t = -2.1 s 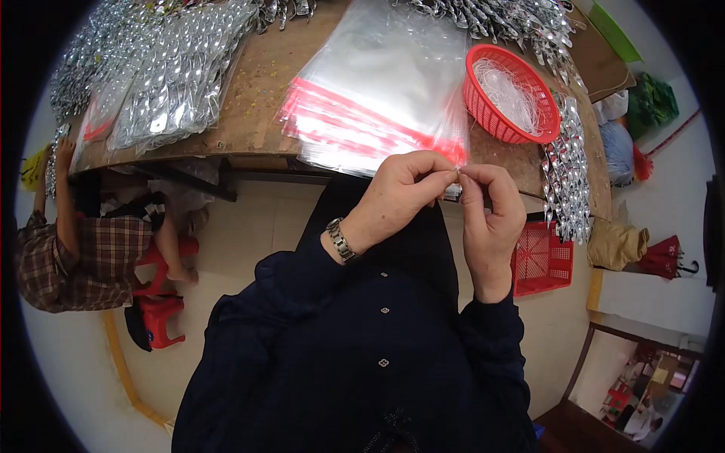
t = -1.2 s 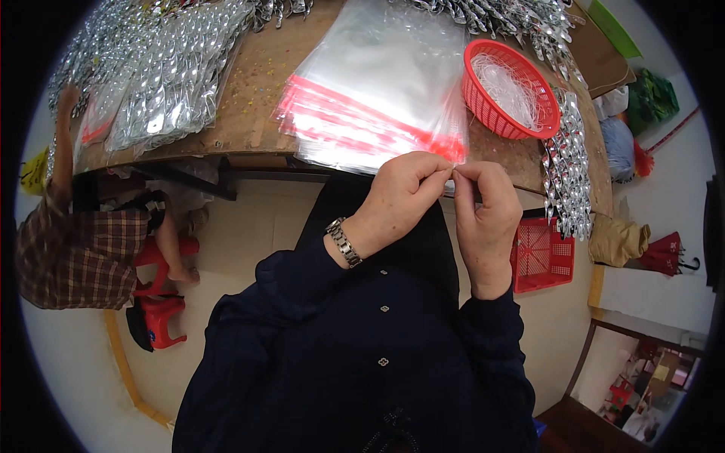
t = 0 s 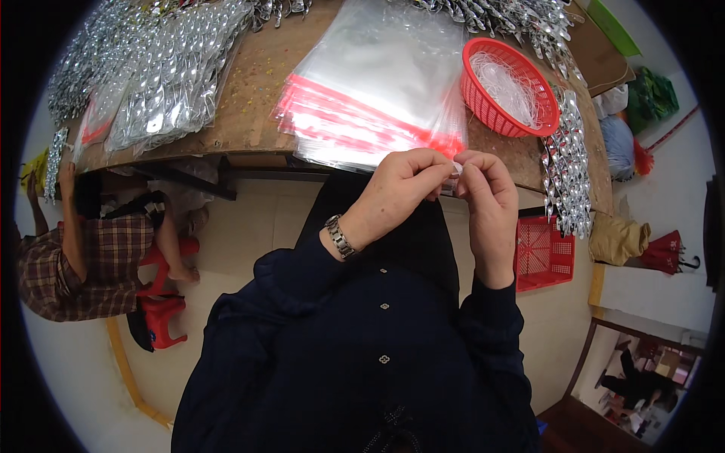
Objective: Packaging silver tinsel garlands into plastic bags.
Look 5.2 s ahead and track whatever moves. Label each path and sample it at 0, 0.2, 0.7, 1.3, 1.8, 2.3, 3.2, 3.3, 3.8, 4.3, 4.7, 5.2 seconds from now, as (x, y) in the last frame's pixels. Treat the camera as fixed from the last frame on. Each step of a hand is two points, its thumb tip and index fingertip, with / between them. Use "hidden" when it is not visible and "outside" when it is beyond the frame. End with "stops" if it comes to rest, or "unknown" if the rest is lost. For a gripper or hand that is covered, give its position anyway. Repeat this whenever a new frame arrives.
round red basket of white strings: (510, 88) (510, 88) (510, 88) (510, 88) (510, 88) (510, 88) (512, 89) (510, 89) (487, 48) (449, 45) stops
silver spiral garland with string loop: (453, 179) (458, 179) (451, 186) (467, 189) (452, 184) (414, 191) (600, 151) (594, 147) (557, 141) (541, 129) (535, 131) (542, 148)
bunch of silver spiral garlands: (566, 165) (566, 165) (566, 165) (566, 165) (566, 165) (566, 165) (566, 165) (566, 165) (566, 143) (570, 140) (569, 142) (571, 147)
left hand: (446, 168)/(453, 177) (450, 177)/(454, 184) (436, 181)/(440, 190) (462, 196)/(464, 208) (438, 184)/(443, 197) (447, 99)/(464, 117) (479, 119)/(494, 108) (481, 115)/(490, 110) (459, 79)/(461, 74) (420, 75)/(429, 67) (450, 93)/(469, 71) (514, 180)/(547, 161)
right hand: (468, 167)/(461, 164) (484, 164)/(476, 160) (554, 159)/(553, 154) (521, 161)/(522, 142) (535, 161)/(539, 149) (409, 212)/(410, 198) (586, 177)/(580, 185) (583, 169)/(579, 178) (566, 145)/(566, 151) (541, 134)/(547, 141) (538, 137)/(544, 143) (571, 194)/(574, 193)

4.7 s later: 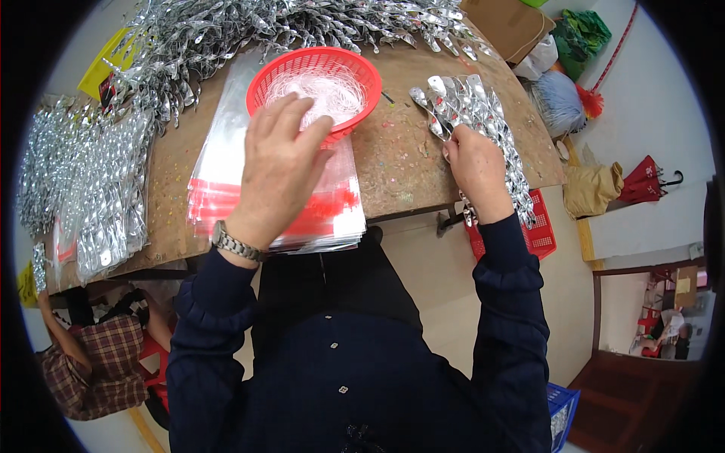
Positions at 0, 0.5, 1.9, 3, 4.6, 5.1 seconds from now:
silver spiral garland with string loop: (444, 136) (456, 158) (468, 161) (469, 167) (461, 167) (459, 166)
bunch of silver spiral garlands: (481, 134) (481, 143) (489, 156) stops
left hand: (321, 150)/(326, 122) (429, 201)/(457, 169) (442, 208)/(463, 172) (443, 213)/(463, 182) (437, 212)/(469, 187) (443, 213)/(478, 187)
right hand: (448, 141)/(458, 143) (498, 190)/(503, 186) (491, 247)/(493, 233) (452, 254)/(470, 223) (469, 258)/(488, 233) (460, 249)/(477, 224)

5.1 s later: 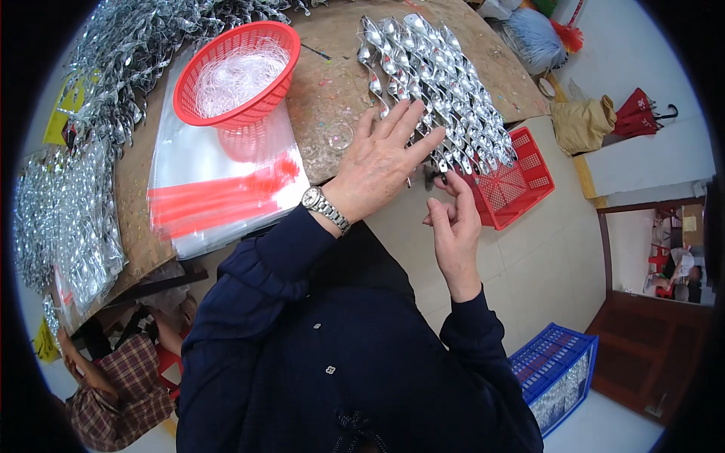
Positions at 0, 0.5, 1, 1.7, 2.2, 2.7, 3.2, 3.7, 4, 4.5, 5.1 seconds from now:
left hand: (407, 165)/(439, 128) (410, 160)/(438, 136) (411, 170)/(446, 140) (411, 173)/(448, 142) (414, 192)/(451, 153) (419, 198)/(452, 154) (440, 207)/(456, 152) (442, 208)/(459, 162) (439, 208)/(458, 163) (440, 205)/(464, 157) unknown
right hand: (433, 202)/(449, 171) (448, 200)/(469, 172) (436, 199)/(453, 167) (448, 192)/(467, 164) (443, 198)/(462, 169) (462, 192)/(483, 168) (449, 194)/(465, 166) (466, 196)/(481, 173) (474, 187)/(487, 164) (469, 185)/(476, 162) (471, 187)/(479, 164)

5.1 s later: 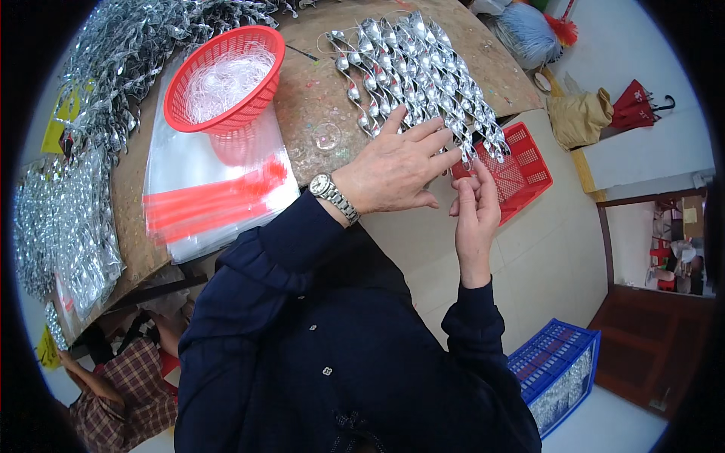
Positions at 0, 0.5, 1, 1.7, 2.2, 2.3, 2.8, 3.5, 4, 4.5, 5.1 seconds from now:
single silver spiral garland: hidden hidden hidden hidden hidden hidden (487, 92) (487, 92) (487, 92) (485, 81) (498, 40)
right hand: (464, 183)/(473, 160) (468, 171)/(468, 166) (467, 167)/(466, 165) (476, 176)/(480, 164) (462, 172)/(469, 155) (459, 175)/(466, 156) (492, 178)/(503, 164) (482, 173)/(491, 158) (495, 154)/(505, 140) (520, 129)/(527, 122) (533, 108)/(533, 107)

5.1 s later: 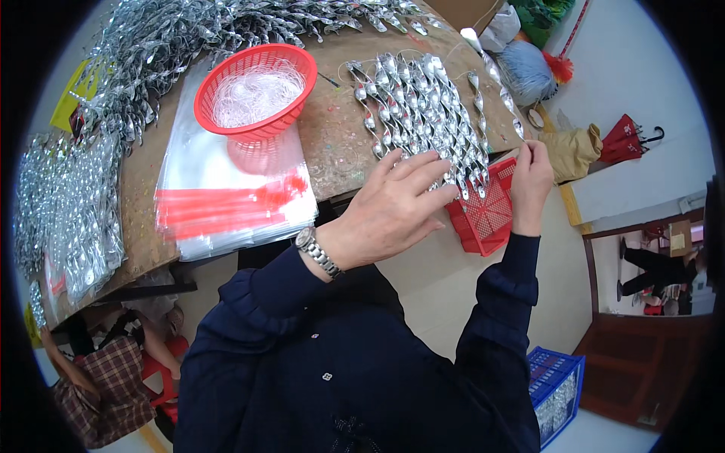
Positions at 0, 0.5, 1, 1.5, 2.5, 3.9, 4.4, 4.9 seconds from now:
single silver spiral garland: (498, 83) (233, 113) (132, 184) (166, 192) (154, 200) (142, 203) (140, 196) (140, 196)
left hand: (431, 227)/(450, 189) (302, 170)/(279, 104) (144, 181)/(132, 165) (164, 182)/(153, 169) (232, 194)/(230, 166) (144, 169)/(140, 159) (342, 206)/(355, 184) (368, 191)/(384, 169)
right hand: (524, 144)/(524, 144) (350, 228)/(345, 210) (487, 131)/(494, 126) (479, 130)/(481, 127) (470, 165)/(467, 152) (399, 232)/(394, 216) (397, 214)/(409, 187) (408, 204)/(408, 185)

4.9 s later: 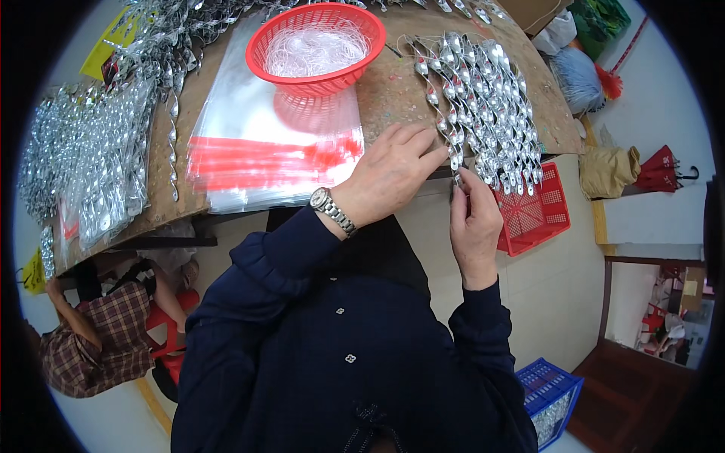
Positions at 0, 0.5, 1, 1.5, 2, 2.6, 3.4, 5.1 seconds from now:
left hand: (424, 167)/(444, 148) (425, 168)/(449, 149) (429, 167)/(451, 151) (429, 164)/(450, 145) (429, 163)/(446, 149) (436, 152)/(450, 135) (442, 156)/(455, 144) (441, 157)/(465, 142)
right hand: (461, 188)/(464, 169) (461, 192)/(466, 173) (461, 176)/(470, 161) (452, 177)/(461, 164) (457, 181)/(465, 164) (455, 182)/(462, 165) (461, 192)/(468, 175) (465, 195)/(479, 175)

